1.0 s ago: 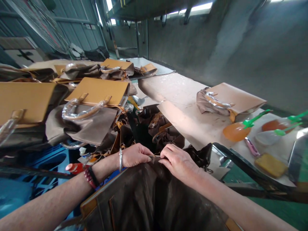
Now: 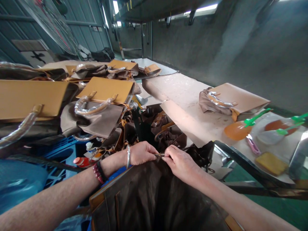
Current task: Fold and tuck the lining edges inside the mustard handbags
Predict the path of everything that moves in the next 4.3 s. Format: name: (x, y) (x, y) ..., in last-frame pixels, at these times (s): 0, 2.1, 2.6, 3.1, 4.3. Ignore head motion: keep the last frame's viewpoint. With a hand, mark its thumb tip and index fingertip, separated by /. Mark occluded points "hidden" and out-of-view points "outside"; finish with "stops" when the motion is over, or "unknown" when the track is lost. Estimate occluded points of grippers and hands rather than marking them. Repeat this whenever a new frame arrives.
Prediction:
mustard handbag with brown lining: (159, 198) hidden hidden (165, 157) (158, 188)

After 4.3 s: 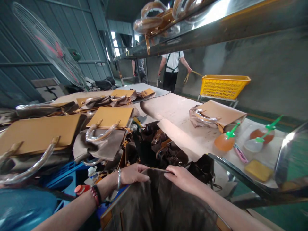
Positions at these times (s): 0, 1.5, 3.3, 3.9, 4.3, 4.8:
mustard handbag with brown lining: (159, 205) hidden (146, 204) (156, 202) (157, 198) (158, 190)
left hand: (151, 180)/(157, 176) (122, 160)/(131, 161) (119, 192)/(122, 171) (162, 181)/(162, 182) (164, 176)/(159, 177) (153, 170)/(154, 169)

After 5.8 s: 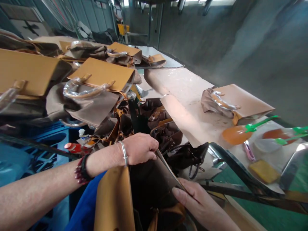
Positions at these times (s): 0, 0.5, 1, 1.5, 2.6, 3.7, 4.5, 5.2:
mustard handbag with brown lining: (140, 199) (137, 197) (134, 201) (128, 200) (125, 193) (120, 198) (123, 196) (119, 202)
left hand: (155, 156)/(151, 158) (154, 156)/(148, 155) (152, 157)/(146, 157) (149, 158)/(144, 157) (146, 163)/(140, 157) (137, 151)/(134, 153) (135, 150)/(135, 151) (132, 147)/(130, 147)
right hand: (174, 188)/(174, 200) (170, 185)/(173, 198) (172, 196)/(169, 172) (157, 179)/(162, 190) (149, 166)/(156, 181) (147, 171)/(152, 183) (143, 156)/(148, 165) (143, 155)/(148, 165)

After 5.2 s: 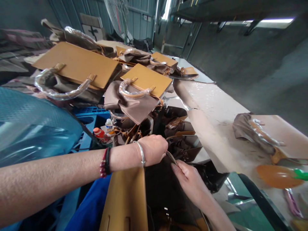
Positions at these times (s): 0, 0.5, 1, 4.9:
mustard handbag with brown lining: (147, 200) (149, 203) (149, 199) (163, 168)
left hand: (165, 153)/(161, 152) (163, 150)/(161, 151) (163, 151)/(161, 152) (170, 149)/(166, 148)
right hand: (172, 164)/(174, 175) (171, 164)/(174, 175) (171, 161)/(171, 167) (183, 171)/(179, 172)

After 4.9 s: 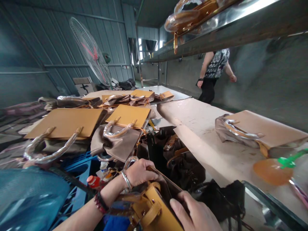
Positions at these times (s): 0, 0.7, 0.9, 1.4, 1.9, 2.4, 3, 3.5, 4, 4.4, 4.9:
mustard handbag with brown lining: (156, 205) (152, 226) (158, 217) (165, 211) (165, 214) (163, 218) (164, 221) stops
left hand: (158, 178)/(156, 178) (158, 188)/(159, 186) (163, 176)/(162, 176) (163, 172)/(162, 173) (162, 173)/(161, 174) (162, 174)/(159, 178) (161, 170)/(158, 178) (162, 168)/(159, 174) (162, 170)/(159, 176) (162, 171)/(157, 177) (163, 172)/(158, 179)
right hand: (176, 201)/(175, 204) (168, 203)/(165, 210) (172, 191)/(172, 200) (174, 184)/(177, 192) (174, 183)/(176, 191) (174, 185)/(177, 192) (175, 187)/(178, 196) (171, 193)/(174, 201) (174, 187)/(179, 196) (175, 187)/(181, 196) (176, 188)/(181, 194)

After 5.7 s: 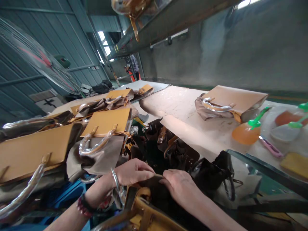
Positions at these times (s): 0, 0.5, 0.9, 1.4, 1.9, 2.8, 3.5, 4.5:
mustard handbag with brown lining: (156, 210) (152, 226) outside outside outside outside outside outside

